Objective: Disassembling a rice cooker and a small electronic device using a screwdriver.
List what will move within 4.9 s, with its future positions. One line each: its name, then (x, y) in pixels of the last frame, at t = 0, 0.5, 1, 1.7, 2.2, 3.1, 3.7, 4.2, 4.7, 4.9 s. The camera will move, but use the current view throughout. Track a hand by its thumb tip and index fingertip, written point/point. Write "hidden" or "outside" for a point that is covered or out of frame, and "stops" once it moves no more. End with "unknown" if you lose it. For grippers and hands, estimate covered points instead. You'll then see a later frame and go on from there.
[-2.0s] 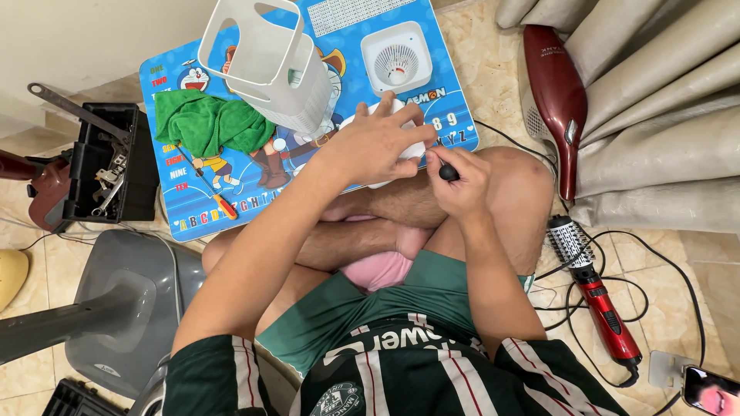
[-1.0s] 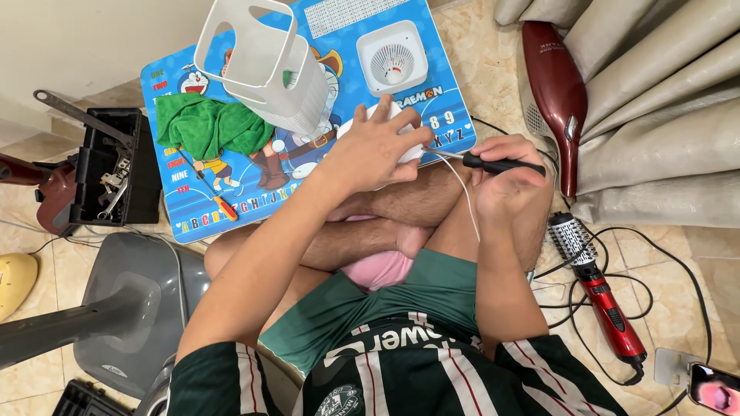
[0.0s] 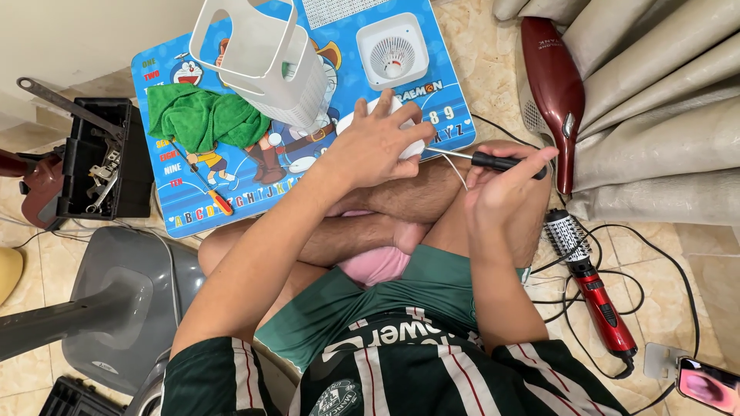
black-handled screwdriver: (486, 161) (482, 166) (472, 165) (479, 169) (451, 164) (486, 151) (430, 158) (441, 161) stops
left hand: (413, 158)/(426, 138) (414, 158)/(424, 142) (416, 156)/(424, 142) (416, 155)/(421, 143) (418, 152)/(420, 142) (422, 156)/(423, 143) (420, 157)/(418, 147) (419, 161)/(419, 150) (415, 164)/(412, 155) (413, 166)/(410, 155)
right hand: (551, 149)/(497, 155) (535, 154)/(495, 162) (495, 152)/(478, 162) (527, 164)/(487, 171) (473, 155)/(463, 164) (435, 152)/(454, 162) (390, 179)/(429, 176) (402, 175)/(438, 177) (404, 168)/(438, 177) (402, 165)/(436, 177)

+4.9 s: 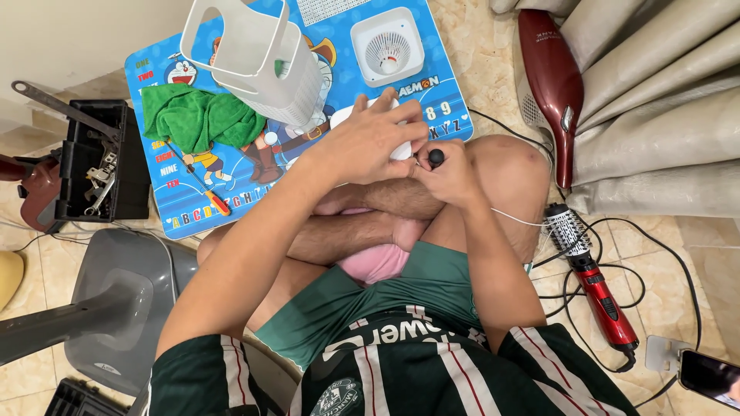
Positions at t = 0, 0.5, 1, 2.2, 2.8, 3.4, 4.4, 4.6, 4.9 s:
black-handled screwdriver: (436, 158) (436, 157) (435, 157) (433, 157) (437, 159) (435, 159) (467, 143) (478, 131) (448, 74)
flat white square cover: (371, 133) (375, 133) (374, 130) (370, 125) (370, 124) (289, 154) (237, 171) stops
white square device housing with cord: (376, 141) (377, 143) (376, 141) (373, 134) (375, 132) (375, 129) (387, 130) stops
left hand: (410, 161)/(406, 151) (418, 163)/(407, 136) (417, 163)/(408, 131) (413, 171)/(401, 95) (394, 158)/(383, 97) (312, 180)/(261, 150) (263, 163)/(252, 183) (264, 165)/(256, 183) (382, 174)/(343, 120)
right hand: (399, 161)/(433, 172) (399, 161)/(431, 172) (403, 161)/(433, 171) (399, 163)/(428, 174) (396, 169)/(432, 174) (396, 166)/(431, 172) (487, 120)/(482, 127) (498, 108)/(501, 105) (465, 54)/(460, 37)

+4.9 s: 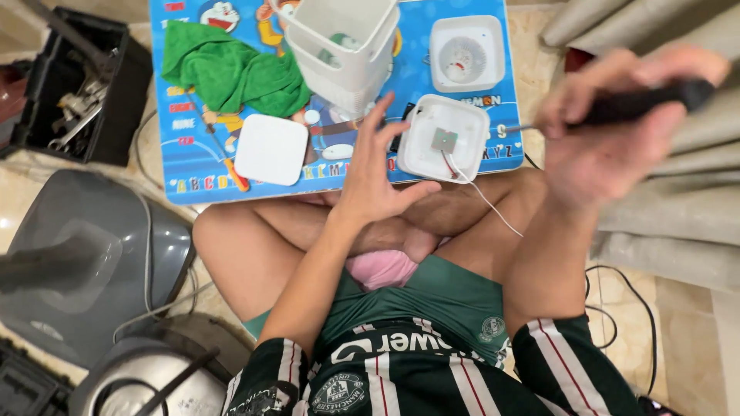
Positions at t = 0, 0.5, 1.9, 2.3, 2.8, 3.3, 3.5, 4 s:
black-handled screwdriver: (601, 112) (497, 102) (462, 121) (450, 117) (457, 114) (458, 114) (460, 112) (461, 104)
small green circuit board: (444, 140) (436, 139) (437, 140) (436, 140) (435, 138) (432, 140) (432, 138) (430, 131)
left hand: (439, 187)/(410, 121) (420, 153)/(419, 120) (435, 184)/(418, 124) (434, 187)/(418, 123) (432, 185)/(407, 121) (428, 180)/(403, 124) (428, 176)/(400, 122) (428, 175)/(397, 112)
right hand: (654, 100)/(620, 73) (549, 100)/(521, 82) (465, 123)/(507, 98) (461, 116)/(485, 93) (464, 112)/(503, 89) (468, 116)/(505, 87) (467, 115)/(505, 88) (470, 107)/(501, 80)

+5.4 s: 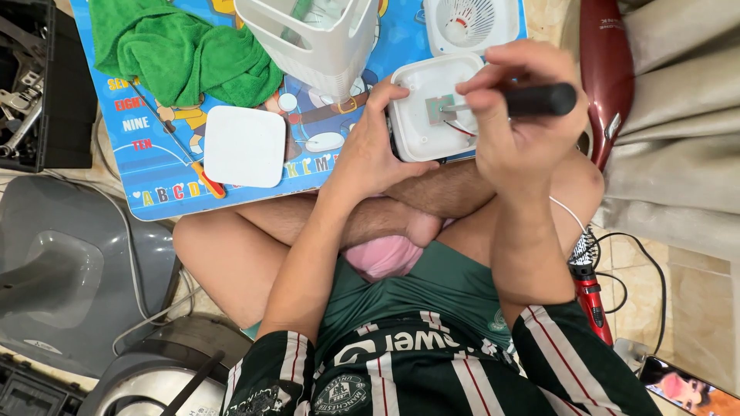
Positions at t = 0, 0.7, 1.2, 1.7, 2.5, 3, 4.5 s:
black-handled screwdriver: (499, 103) (473, 84) (492, 81) (489, 81) (491, 84) (491, 87) (522, 82)
left hand: (434, 171)/(404, 94) (437, 172)/(411, 88) (435, 167)/(412, 95) (435, 167)/(411, 92) (432, 169)/(408, 92) (431, 168)/(404, 90) (446, 126)/(447, 88)
right hand: (484, 80)/(505, 59) (512, 77)/(500, 49) (542, 65)/(485, 62) (521, 78)/(539, 33) (508, 86)/(550, 37) (511, 75)/(546, 45) (519, 62)/(542, 36)

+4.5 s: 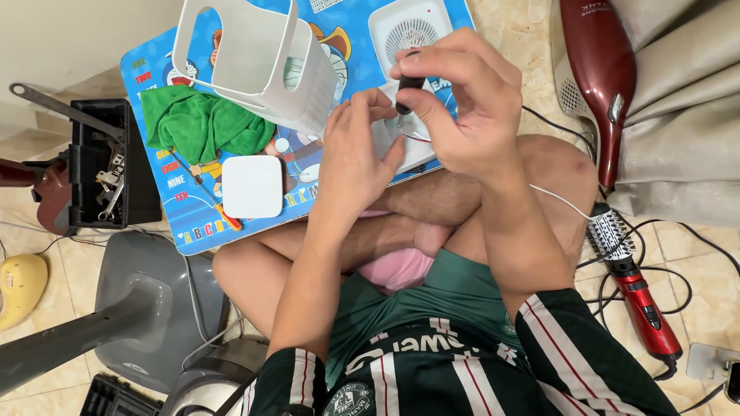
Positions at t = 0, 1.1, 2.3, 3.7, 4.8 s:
black-handled screwdriver: (407, 97) (406, 89) (524, 40) (461, 114) (481, 105)
white square device housing with cord: (399, 127) (399, 127) (395, 124) (395, 124) (386, 114)
small green circuit board: (393, 124) (394, 123) (395, 123) hidden (437, 106)
left hand: (399, 140)/(385, 109) (395, 130)/(387, 100) (290, 168)/(286, 173) (318, 173)/(308, 187) (386, 164)/(378, 163)
right hand: (402, 82)/(406, 60) (396, 80)/(404, 50) (605, 3)/(600, 15) (409, 134)/(394, 116) (439, 114)/(435, 104)

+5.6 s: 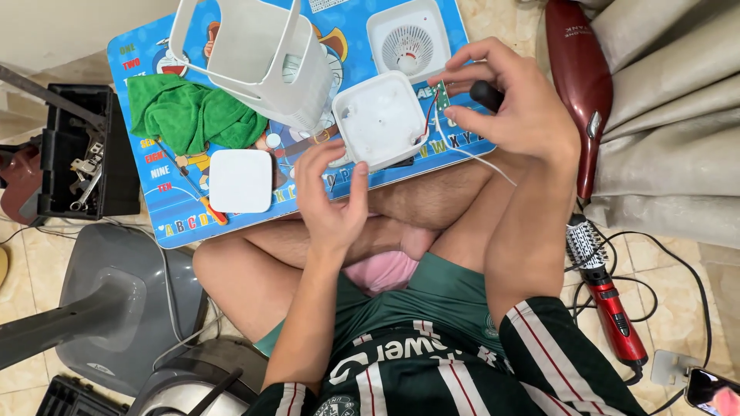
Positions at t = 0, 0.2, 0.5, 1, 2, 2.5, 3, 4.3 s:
black-handled screwdriver: (490, 97) (461, 107) (418, 129) (419, 120) (417, 117) (416, 117) (415, 117) (448, 105)
small green circuit board: (442, 96) (418, 102) (381, 120) (384, 120) hidden hidden hidden (381, 124)
left hand: (366, 160)/(348, 147) (385, 156)/(363, 130) (321, 162)/(309, 143) (298, 164)/(301, 154) (368, 117)/(356, 135) (368, 113)/(357, 134) (368, 132)/(369, 133) (359, 119)/(354, 143)
right hand: (452, 114)/(454, 72) (420, 114)/(409, 91) (387, 123)/(370, 117) (389, 133)/(389, 123) (391, 132)/(381, 111) (389, 130)/(385, 112) (390, 132)/(381, 104) (510, 114)/(486, 72)

